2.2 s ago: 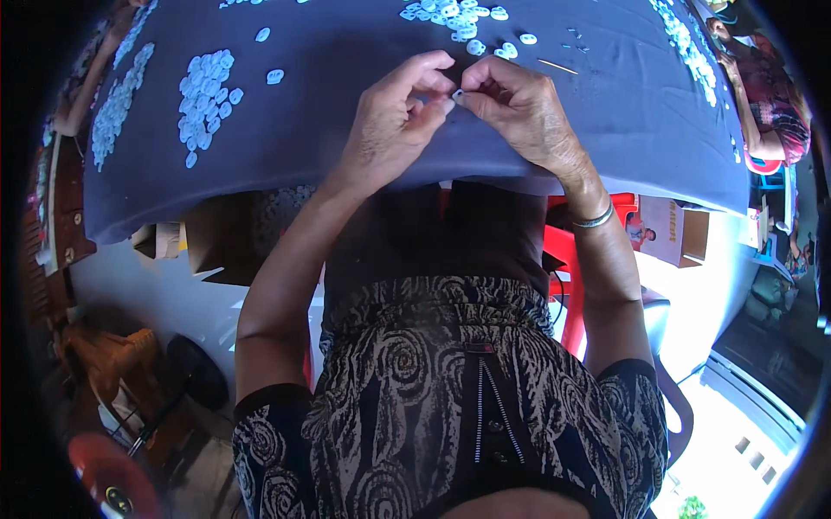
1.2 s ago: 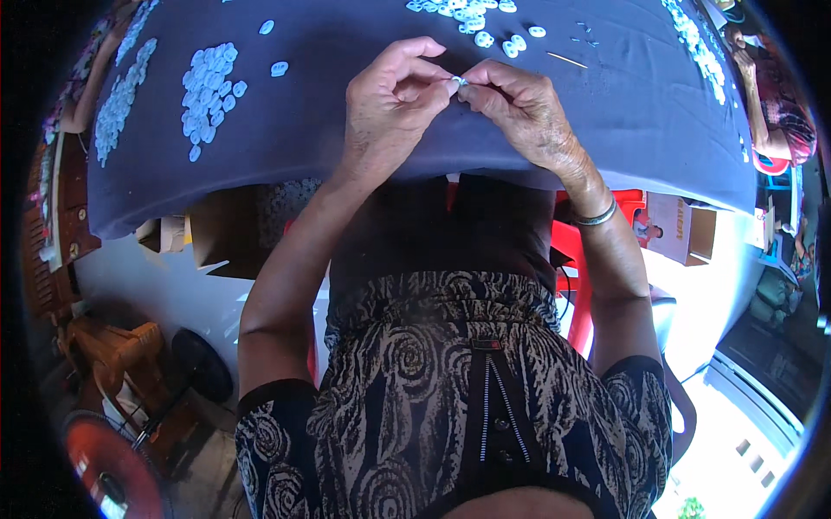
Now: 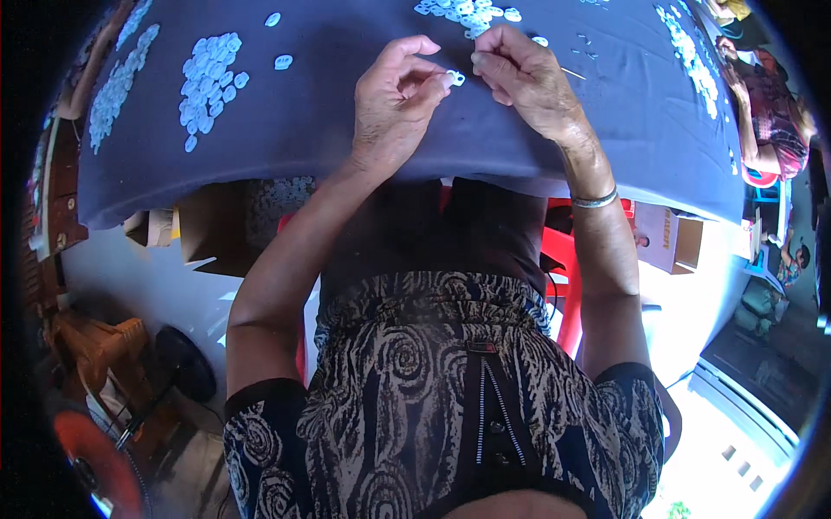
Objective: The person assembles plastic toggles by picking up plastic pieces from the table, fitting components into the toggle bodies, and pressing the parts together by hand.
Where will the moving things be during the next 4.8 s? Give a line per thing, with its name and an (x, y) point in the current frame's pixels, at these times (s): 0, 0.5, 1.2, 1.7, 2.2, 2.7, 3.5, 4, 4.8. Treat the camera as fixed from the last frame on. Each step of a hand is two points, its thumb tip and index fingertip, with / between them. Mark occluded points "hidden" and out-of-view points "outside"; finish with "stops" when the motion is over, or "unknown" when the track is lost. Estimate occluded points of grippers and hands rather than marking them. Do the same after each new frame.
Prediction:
white oval toggle body: (523, 51) (523, 51) (523, 51) (523, 51) (523, 51) (523, 51) (523, 51) (535, 62) (468, 64)
tiny metal spring: (475, 74) (463, 74) hidden hidden hidden (457, 78) stops
left hand: (451, 78)/(438, 48) (451, 80)/(441, 50) (451, 82)/(442, 51) (449, 83)/(440, 51) (437, 82)/(425, 66) (439, 83)/(427, 67) (445, 82)/(433, 70) stops
right hand: (477, 59)/(476, 65) (473, 66)/(461, 65) (466, 67)/(457, 67) (460, 71)/(456, 71) (448, 75)/(449, 75) (461, 60)/(458, 78) (535, 47)/(527, 31) (537, 65)/(538, 49) (475, 62)/(468, 58)

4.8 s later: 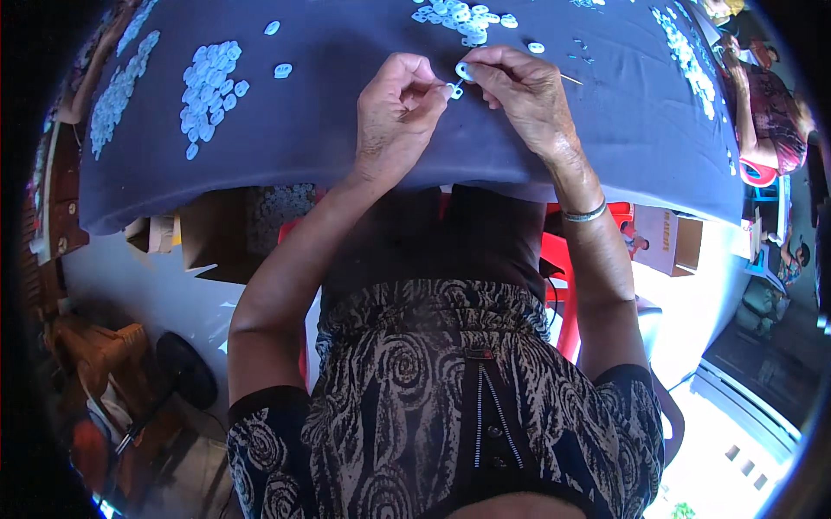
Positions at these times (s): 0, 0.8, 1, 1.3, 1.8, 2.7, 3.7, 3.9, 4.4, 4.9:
white oval toggle body: (465, 71) (452, 80) (455, 80) (456, 83) (453, 89) (445, 105) (440, 91) (439, 89) (356, 55) (286, 37)
white oval toggle body: (509, 63) (509, 63) (509, 63) (509, 63) (509, 63) (509, 63) (509, 63) (509, 63) (497, 68) (479, 81)
left hand: (449, 91)/(433, 80) (445, 90)/(430, 78) (446, 87)/(431, 77) (449, 90)/(434, 79) (446, 91)/(433, 66) (429, 68)/(459, 58) (444, 79)/(441, 73) (440, 82)/(432, 78) (318, 43)/(304, 34) (385, 59)/(379, 54)
right hand: (471, 70)/(464, 65) (458, 82)/(455, 75) (455, 89)/(456, 73) (451, 102)/(458, 72) (445, 108)/(451, 79) (427, 128)/(445, 101) (430, 99)/(453, 92) (437, 102)/(454, 95) (498, 71)/(502, 61) (495, 49)/(499, 40)

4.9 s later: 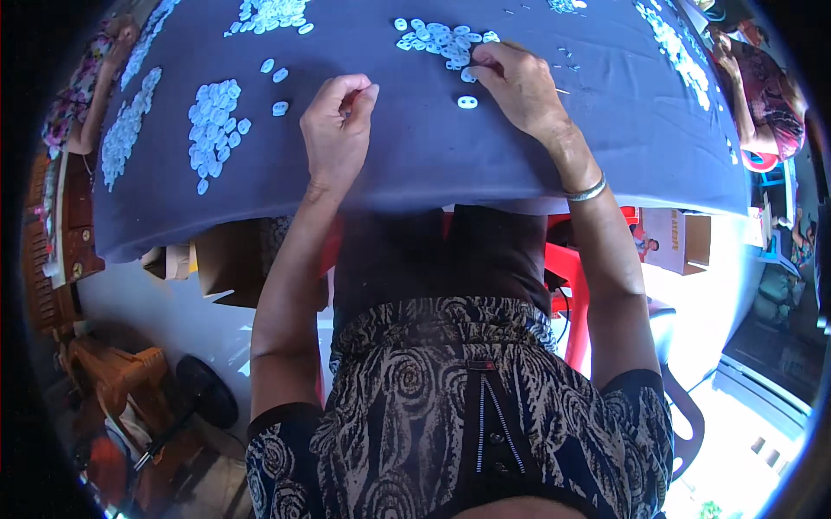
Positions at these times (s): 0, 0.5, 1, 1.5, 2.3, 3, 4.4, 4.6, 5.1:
white oval toggle body: (469, 74) (441, 88) stops
small white toggle plunger: hidden hidden (452, 84) (435, 110) (413, 93) (422, 114) (426, 104) stops
left hand: (375, 90)/(368, 85) (384, 90)/(380, 84) (401, 96)/(394, 83) (425, 106)/(418, 88) (411, 104)/(411, 84) (419, 120)/(417, 103) (424, 106)/(414, 82) (426, 109)/(417, 82) (429, 111)/(415, 81)
right hand: (479, 68)/(482, 58) (445, 92)/(444, 76) (457, 73)/(453, 75) (435, 95)/(428, 87) (424, 104)/(417, 109) (437, 112)/(437, 116) (436, 84)/(429, 83) (433, 86)/(426, 87) (431, 91)/(426, 94)

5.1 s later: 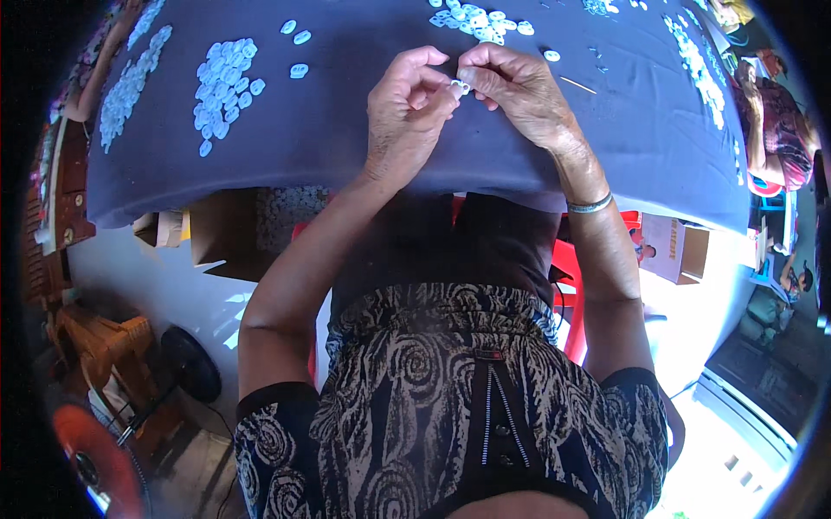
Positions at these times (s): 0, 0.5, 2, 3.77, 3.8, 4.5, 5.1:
white oval toggle body: hidden hidden (493, 88) (472, 74) (472, 74) (465, 83) (464, 81)
right hand: (464, 71)/(457, 73) (456, 75)/(459, 77) (494, 92)/(503, 75) (484, 70)/(475, 68) (484, 71)/(475, 69) (476, 82)/(469, 77) (464, 105)/(464, 81)

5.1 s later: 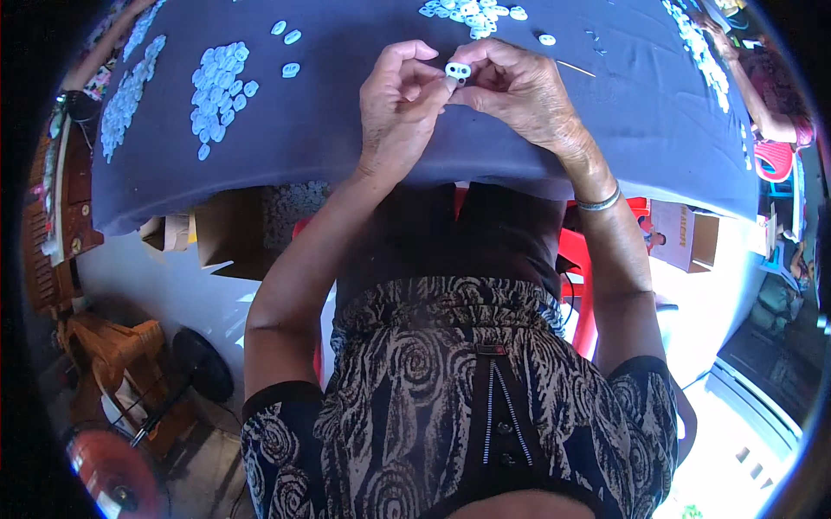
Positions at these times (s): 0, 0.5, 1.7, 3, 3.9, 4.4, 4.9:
white oval toggle body: (457, 70) (457, 73) hidden (415, 110) (428, 100) (424, 93) (435, 95)
left hand: (450, 81)/(438, 52) (442, 77)/(440, 48) (453, 83)/(447, 63) (370, 68)/(442, 87) (389, 63)/(439, 72) (378, 56)/(438, 57) (387, 55)/(441, 57)
right hand: (459, 94)/(457, 69) (457, 93)/(456, 69) (443, 102)/(459, 78) (410, 134)/(411, 110) (424, 102)/(414, 90) (415, 105)/(418, 85) (423, 119)/(441, 88)

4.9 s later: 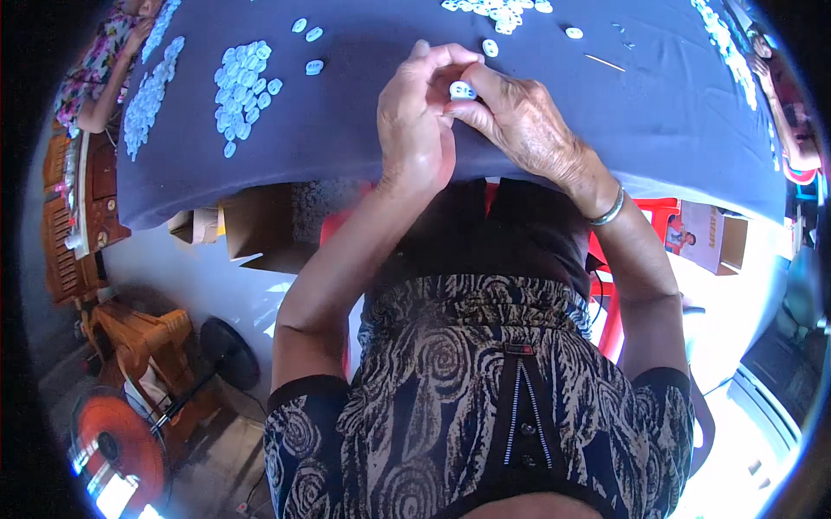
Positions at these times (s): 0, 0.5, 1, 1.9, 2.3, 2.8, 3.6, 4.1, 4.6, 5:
white oval toggle body: (462, 91) (462, 110) (467, 91) (335, 53) (278, 47) stops
small white toggle plunger: hidden hidden hidden hidden (481, 50) (481, 50) (470, 55) (461, 58) (451, 64) (457, 65)
white oval toggle body: hidden hidden hidden hidden (493, 38) (522, 53) stops
left hand: (410, 51)/(466, 52) (452, 49)/(517, 81) (424, 42)/(483, 51) (317, 37)/(298, 26) (425, 57)/(421, 46) (432, 62)/(429, 50) (459, 65)/(456, 45) (454, 64)/(438, 30) (453, 68)/(439, 37) (454, 70)/(444, 40)
right hand: (451, 116)/(468, 83) (446, 141)/(459, 97) (456, 117)/(477, 87) (520, 32)/(521, 18) (497, 45)/(498, 36) (517, 38)/(523, 26) (488, 45)/(486, 41) (475, 52)/(469, 52) (469, 58)/(461, 61) outside

